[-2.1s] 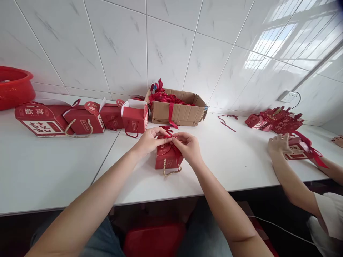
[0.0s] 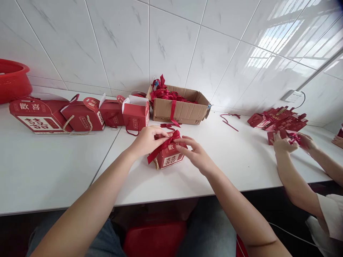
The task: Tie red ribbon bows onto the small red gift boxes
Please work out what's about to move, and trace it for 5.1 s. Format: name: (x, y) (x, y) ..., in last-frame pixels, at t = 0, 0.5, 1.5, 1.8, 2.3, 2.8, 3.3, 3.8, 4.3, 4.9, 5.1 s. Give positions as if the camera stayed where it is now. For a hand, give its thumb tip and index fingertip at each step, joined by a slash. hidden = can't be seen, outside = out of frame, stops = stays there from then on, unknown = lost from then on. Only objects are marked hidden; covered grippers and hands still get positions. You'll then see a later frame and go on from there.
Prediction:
red satin ribbon: (171, 139) (173, 136) (169, 139) (168, 139) (167, 140) (166, 143) (167, 140) (170, 139) (168, 141) (165, 144) (166, 143)
left hand: (168, 137)/(169, 139) (168, 138)/(168, 139) (167, 138)/(167, 139) (167, 136)/(165, 132) (166, 138)/(172, 136) (167, 136)/(167, 138) (164, 136)/(165, 137) (168, 135)/(166, 138) (167, 134)/(165, 138) stops
right hand: (177, 146)/(174, 140) (184, 135)/(182, 136) (177, 139)/(169, 138) (180, 140)/(170, 140) (180, 140)/(167, 140) (179, 139)/(166, 142) (182, 139)/(169, 140) (178, 140)/(170, 138) (181, 142)/(169, 141) (181, 145)/(165, 145) (180, 144)/(167, 143)

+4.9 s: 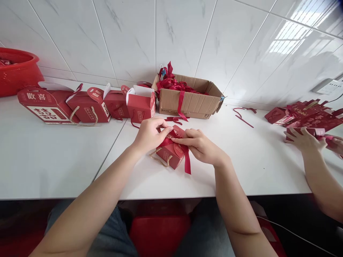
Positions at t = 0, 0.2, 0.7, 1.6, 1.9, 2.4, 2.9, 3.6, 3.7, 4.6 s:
left hand: (172, 127)/(169, 132) (174, 126)/(170, 130) (175, 127)/(173, 132) (176, 130)/(172, 134) (170, 131)/(174, 134) (176, 132)/(175, 132) (169, 130)/(169, 133) (170, 121)/(171, 128) (173, 123)/(172, 131) (173, 131)/(173, 130)
right hand: (189, 141)/(171, 141) (187, 141)/(173, 138) (185, 138)/(177, 132) (190, 139)/(177, 136) (190, 139)/(179, 132) (187, 140)/(178, 136) (189, 139)/(174, 139) (190, 142)/(189, 137) (190, 139)/(189, 137) (212, 125)/(208, 108)

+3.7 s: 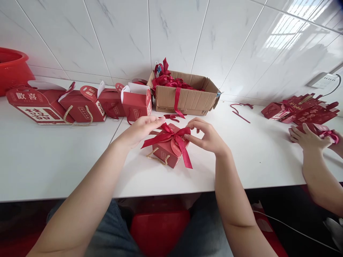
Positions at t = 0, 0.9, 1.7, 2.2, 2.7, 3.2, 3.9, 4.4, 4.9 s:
red gift box with gold rope handles: (169, 147) (169, 147) (168, 148) (169, 148) (172, 146) (177, 139) (175, 120) (178, 120) (184, 126)
red satin ribbon: (173, 136) (173, 136) (170, 133) (172, 134) (176, 133) (179, 128) (177, 116) (180, 116) (185, 115)
left hand: (168, 119)/(168, 128) (168, 128)/(169, 128) (167, 127)/(168, 128) (168, 127)/(168, 127) (163, 145)/(177, 122) (170, 141)/(171, 124) (172, 132)/(165, 115) (159, 130)/(166, 120) (162, 131)/(171, 125)
right hand: (186, 136)/(185, 134) (207, 121)/(203, 104) (185, 133)/(171, 136) (186, 134)/(173, 131) (190, 128)/(182, 118) (190, 146)/(180, 126) (186, 128)/(188, 110) (190, 123)/(192, 110) unknown

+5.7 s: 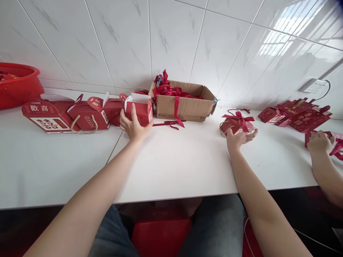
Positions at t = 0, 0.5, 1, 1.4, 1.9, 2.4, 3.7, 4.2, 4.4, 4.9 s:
red gift box with red cord handles: (139, 111) (156, 131) (168, 140) (168, 143) (168, 143) (169, 144) (163, 139) (161, 140) (162, 139) (165, 139)
red satin ribbon: (176, 106) (176, 106) (176, 106) (176, 106) (176, 106) (176, 106) hidden hidden hidden (190, 113)
left hand: (153, 122)/(133, 107) (151, 137)/(151, 122) (164, 150)/(166, 134) (163, 135)/(164, 124) (158, 137)/(159, 119) (166, 143)/(163, 136) (164, 134)/(160, 131) stops
right hand: (227, 130)/(253, 127) (183, 138)/(192, 119) (176, 151)/(181, 129) (172, 155)/(175, 133) (180, 145)/(175, 143) (178, 144)/(176, 132) unknown

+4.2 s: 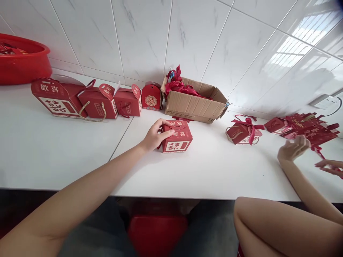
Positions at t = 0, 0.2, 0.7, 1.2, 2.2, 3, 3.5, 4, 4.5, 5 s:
red satin ribbon: hidden hidden (203, 113) (219, 134) (200, 142) (196, 142) (196, 142) (195, 142) (193, 138) (193, 138)
left hand: (175, 131)/(170, 127) (174, 131)/(169, 127) (173, 131)/(169, 127) (170, 129)/(162, 125) (173, 129)/(167, 117) (173, 129)/(167, 117) (173, 129)/(168, 117) (173, 130)/(169, 117) (175, 132)/(171, 120) (164, 122)/(168, 121)

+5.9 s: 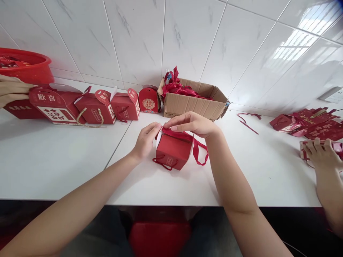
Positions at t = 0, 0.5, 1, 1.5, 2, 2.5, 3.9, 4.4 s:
red gift box with red cord handles: (174, 148) (174, 149) (175, 151) (181, 153) (176, 149) stops
red satin ribbon: (182, 136) (159, 124) (157, 120) (165, 126) (176, 147) (174, 143) (186, 122) (184, 129)
left hand: (160, 122)/(156, 136) (148, 114)/(149, 119) (116, 106)/(120, 109) (138, 115)/(139, 117) (171, 136)/(175, 145) (168, 144)/(170, 136) (182, 111)/(175, 117) (193, 127)/(189, 129)
right hand: (172, 131)/(165, 127) (175, 112)/(162, 116) (188, 131)/(172, 122) (203, 153)/(190, 126) (185, 144)/(183, 147) (182, 143)/(187, 135) (181, 142)/(184, 145) (181, 142)/(181, 146)

